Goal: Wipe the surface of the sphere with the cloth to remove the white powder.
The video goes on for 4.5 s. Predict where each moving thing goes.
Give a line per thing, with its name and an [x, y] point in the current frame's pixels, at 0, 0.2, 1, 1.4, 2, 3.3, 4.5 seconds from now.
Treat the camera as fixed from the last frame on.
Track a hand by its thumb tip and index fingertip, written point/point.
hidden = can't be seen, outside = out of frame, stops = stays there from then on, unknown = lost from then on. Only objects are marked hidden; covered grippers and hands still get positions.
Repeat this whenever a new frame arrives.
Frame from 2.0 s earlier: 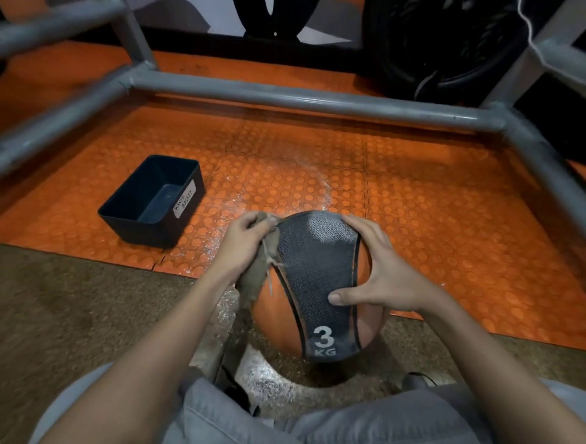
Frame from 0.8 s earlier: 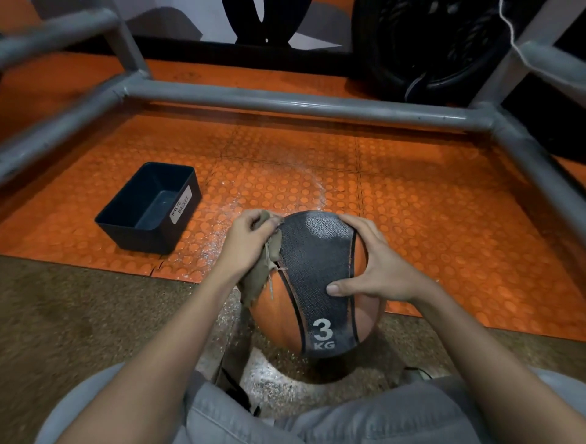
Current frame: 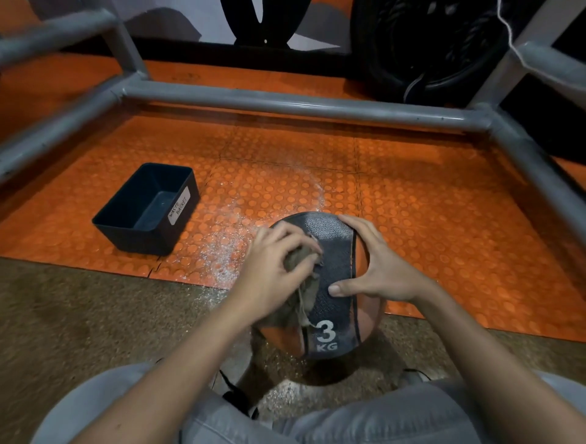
orange and black 3 kg medicine ball: [319, 286] [312, 287] [309, 290] [312, 293] [314, 293] [314, 287] [328, 258]
olive green cloth: [302, 282] [261, 265] [259, 261] [265, 265] [245, 275] [246, 287] [297, 277]
left hand: [323, 252]/[325, 253] [281, 219]/[276, 231] [284, 220]/[284, 230] [288, 225]/[286, 235] [264, 232]/[270, 240] [251, 239]/[260, 255] [303, 266]/[296, 231]
right hand: [326, 292]/[331, 214] [322, 297]/[325, 215] [323, 302]/[323, 221] [329, 309]/[323, 226] [334, 310]/[325, 228] [365, 237]/[347, 252] [354, 228]/[362, 200]

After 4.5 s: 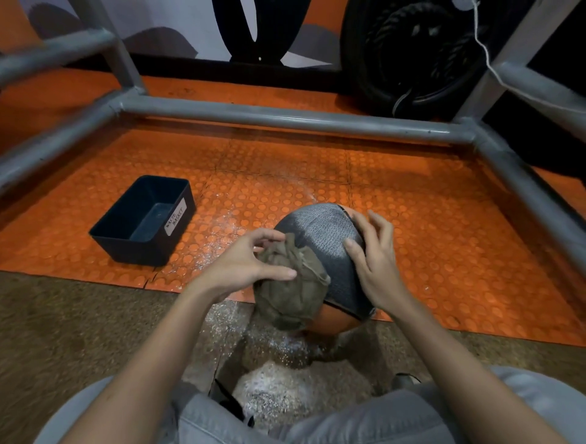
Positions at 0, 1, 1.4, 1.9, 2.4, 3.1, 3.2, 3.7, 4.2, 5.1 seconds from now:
orange and black 3 kg medicine ball: [320, 265] [317, 269] [321, 267] [312, 269] [311, 268] [307, 266] [308, 266] stops
olive green cloth: [291, 284] [360, 274] [358, 259] [360, 260] [353, 268] [351, 263] [331, 268] [335, 271] [363, 266] [369, 266]
left hand: [297, 273]/[290, 240] [327, 265]/[298, 215] [339, 271]/[316, 208] [331, 281]/[319, 212] [321, 281]/[305, 213] [317, 276]/[292, 211] [318, 277]/[295, 214] [329, 282]/[308, 214] [340, 288]/[313, 215] [342, 291]/[315, 216]
right hand: [345, 236]/[352, 210] [363, 254]/[361, 241] [347, 244]/[347, 222] [351, 243]/[345, 224] [338, 250]/[333, 244] [332, 244]/[327, 240] [314, 257]/[311, 251] [320, 258]/[316, 256] [345, 240]/[336, 240] [359, 230]/[349, 230]

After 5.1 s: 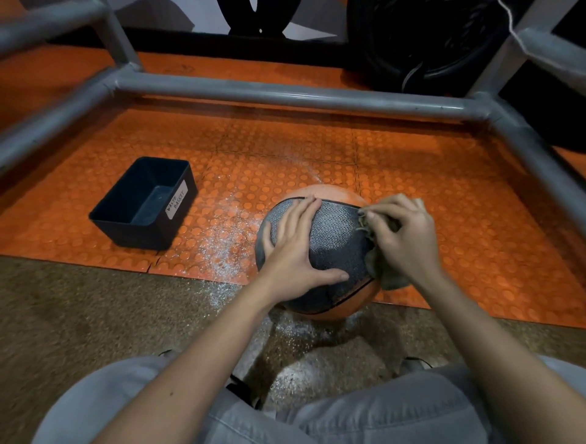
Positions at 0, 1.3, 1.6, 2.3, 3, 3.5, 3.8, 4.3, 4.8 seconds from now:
olive green cloth: [380, 249] [379, 249] [351, 262] [377, 255] [351, 265] [354, 266] [375, 256] [376, 253] [378, 249]
right hand: [369, 211]/[359, 212] [366, 210]/[356, 213] [334, 248]/[329, 246] [364, 210]/[354, 211] [338, 249]/[331, 247] [340, 248]/[332, 246] [360, 210]/[350, 210] [358, 208]/[349, 209] [357, 207]/[348, 206]

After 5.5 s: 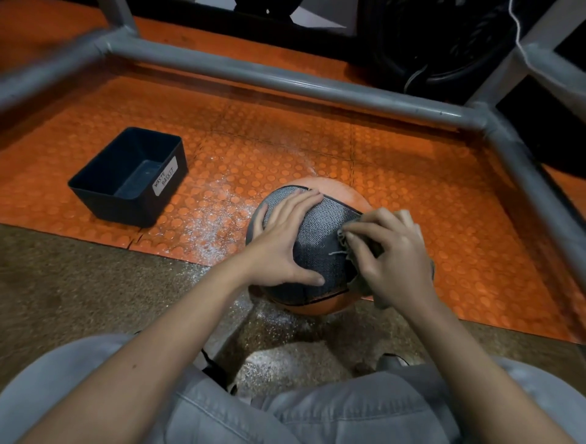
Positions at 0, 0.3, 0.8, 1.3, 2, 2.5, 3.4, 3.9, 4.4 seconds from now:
olive green cloth: [361, 258] [363, 256] [360, 254] [373, 245] [371, 251] [372, 258] [375, 241] [372, 243] [383, 243]
left hand: [329, 282]/[326, 194] [332, 282]/[326, 193] [330, 268]/[326, 191] [338, 269]/[328, 186] [354, 274]/[331, 188] [355, 279]/[331, 190] [350, 279]/[332, 189] [349, 280]/[333, 190] [352, 281]/[338, 192]
right hand: [348, 229]/[338, 227] [349, 223]/[338, 221] [357, 233]/[351, 195] [362, 210]/[353, 196] [363, 216]/[351, 211] [361, 223]/[350, 220] [363, 196]/[354, 193] [362, 198]/[353, 196] [371, 199]/[364, 193]

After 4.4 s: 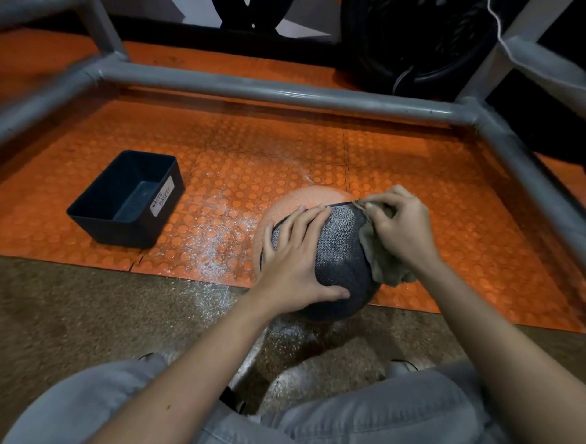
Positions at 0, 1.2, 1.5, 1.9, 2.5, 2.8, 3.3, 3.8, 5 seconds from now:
olive green cloth: [382, 249] [352, 270] [388, 252] [380, 251] [385, 249] [366, 253] [371, 251] [368, 258] [324, 252]
left hand: [352, 291]/[332, 203] [353, 291]/[331, 205] [361, 295]/[337, 206] [355, 291]/[331, 204] [358, 295]/[334, 205] [354, 294]/[332, 206] [356, 295]/[336, 206] [351, 289]/[330, 203] [307, 228]/[310, 223]
right hand: [366, 206]/[358, 201] [338, 231]/[333, 225] [375, 204]/[368, 203] [363, 203]/[358, 203] [368, 200]/[363, 200] [349, 205]/[346, 206] [357, 205]/[354, 206] [357, 209]/[352, 210] [356, 202]/[343, 190]

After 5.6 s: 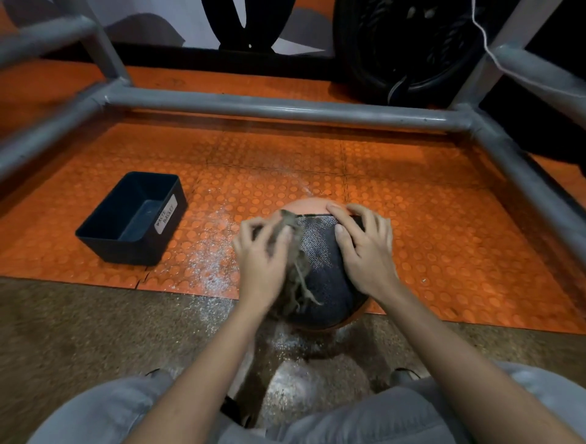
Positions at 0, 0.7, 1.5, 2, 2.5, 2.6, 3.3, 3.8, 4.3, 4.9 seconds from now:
orange and black 3 kg medicine ball: [317, 265] [313, 266] [317, 266] [316, 267] [316, 268] [314, 272] [321, 288] [319, 289] [336, 278] [338, 282]
olive green cloth: [290, 264] [265, 271] [305, 277] [263, 279] [284, 268] [260, 271] [288, 235] [275, 257] [307, 283] [280, 280]
left hand: [288, 224]/[281, 214] [260, 229]/[266, 222] [334, 249]/[340, 245] [258, 234]/[262, 227] [280, 223]/[288, 221] [263, 222]/[262, 217] [294, 221]/[293, 215] [282, 214]/[282, 216] [309, 248]/[306, 240] [279, 238]/[278, 233]
right hand: [338, 223]/[328, 204] [336, 232]/[330, 207] [346, 230]/[339, 207] [340, 235]/[334, 212] [337, 241]/[331, 217] [333, 240]/[327, 226] [326, 220]/[317, 210] [317, 219]/[309, 210] [352, 210]/[338, 206] [359, 215]/[345, 209]

